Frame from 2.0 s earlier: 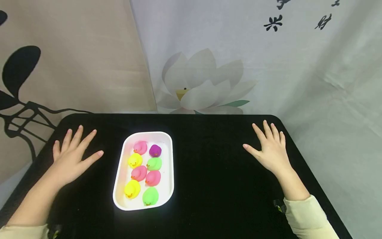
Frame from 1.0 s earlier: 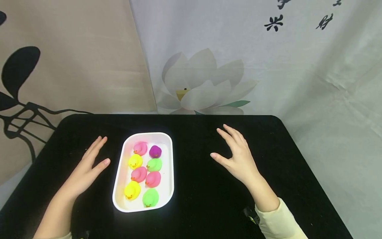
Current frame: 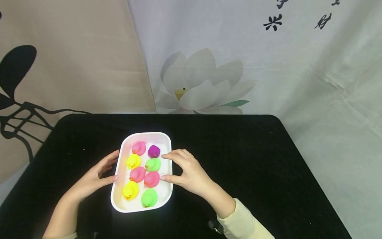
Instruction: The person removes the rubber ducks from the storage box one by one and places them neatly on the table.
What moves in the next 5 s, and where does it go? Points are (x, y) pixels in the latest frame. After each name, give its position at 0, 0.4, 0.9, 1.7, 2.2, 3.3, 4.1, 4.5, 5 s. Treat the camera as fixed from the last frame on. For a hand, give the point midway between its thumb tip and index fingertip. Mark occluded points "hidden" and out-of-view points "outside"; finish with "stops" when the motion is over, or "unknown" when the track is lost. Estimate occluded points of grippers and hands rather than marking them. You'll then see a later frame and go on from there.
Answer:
pink rubber duck: (152, 179) (152, 179) (152, 179) (151, 178) (151, 178) (152, 171) (167, 158) (175, 153) (185, 151)
right hand: (159, 168) (150, 173) (144, 177) (143, 179) (142, 179) (144, 173) (161, 159) (170, 154) (181, 151)

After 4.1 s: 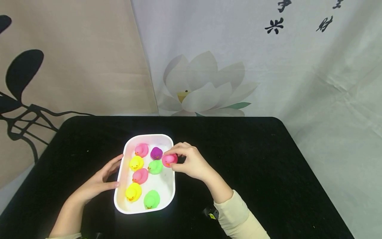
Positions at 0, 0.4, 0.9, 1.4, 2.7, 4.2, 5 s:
pink rubber duck: (169, 159) (178, 155) (188, 153) (193, 154) (194, 157) hidden (194, 156)
right hand: (164, 161) (173, 155) (184, 153) (189, 154) (190, 156) (168, 167) (150, 187)

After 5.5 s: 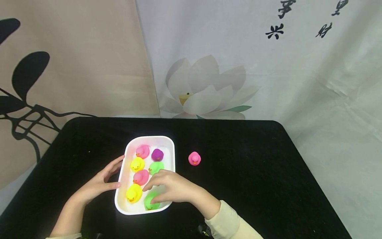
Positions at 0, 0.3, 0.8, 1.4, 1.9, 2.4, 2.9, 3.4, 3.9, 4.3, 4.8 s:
green rubber duck: (152, 200) (152, 200) (151, 200) (151, 200) (150, 195) (155, 184) (165, 173) (174, 165) (185, 158) (194, 156) (202, 153)
right hand: (144, 196) (142, 200) (142, 204) (142, 202) (143, 194) (149, 185) (160, 175) (170, 167) (181, 161) (191, 157) (200, 155)

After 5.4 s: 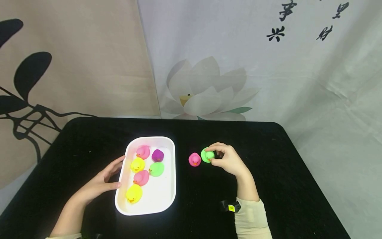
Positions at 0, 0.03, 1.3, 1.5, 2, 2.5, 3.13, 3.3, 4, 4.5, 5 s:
right hand: (205, 156) (205, 156) (205, 159) (205, 159) (205, 159) (204, 159) (202, 153) (198, 152) (182, 157) (167, 167) (148, 181)

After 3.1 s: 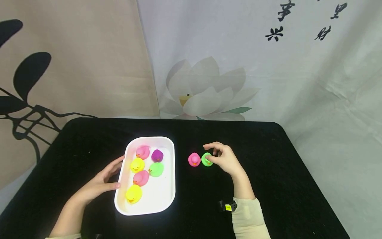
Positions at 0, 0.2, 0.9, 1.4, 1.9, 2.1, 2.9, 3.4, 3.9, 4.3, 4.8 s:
right hand: (201, 153) (198, 152) (181, 156) (167, 166) (148, 180) (141, 185) (128, 191) (127, 193) (126, 194) (127, 194) (129, 190)

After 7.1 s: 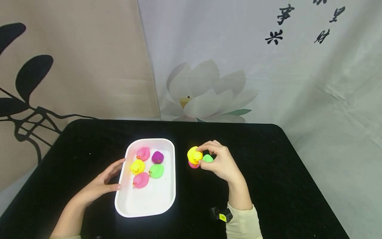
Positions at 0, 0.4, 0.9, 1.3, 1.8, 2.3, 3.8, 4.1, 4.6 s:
yellow rubber duck: (195, 155) (207, 154) (217, 154) (221, 157) (222, 159) (222, 161) stops
right hand: (195, 156) (207, 154) (217, 154) (221, 156) (221, 159) (221, 161) (220, 157) (216, 152) (204, 149)

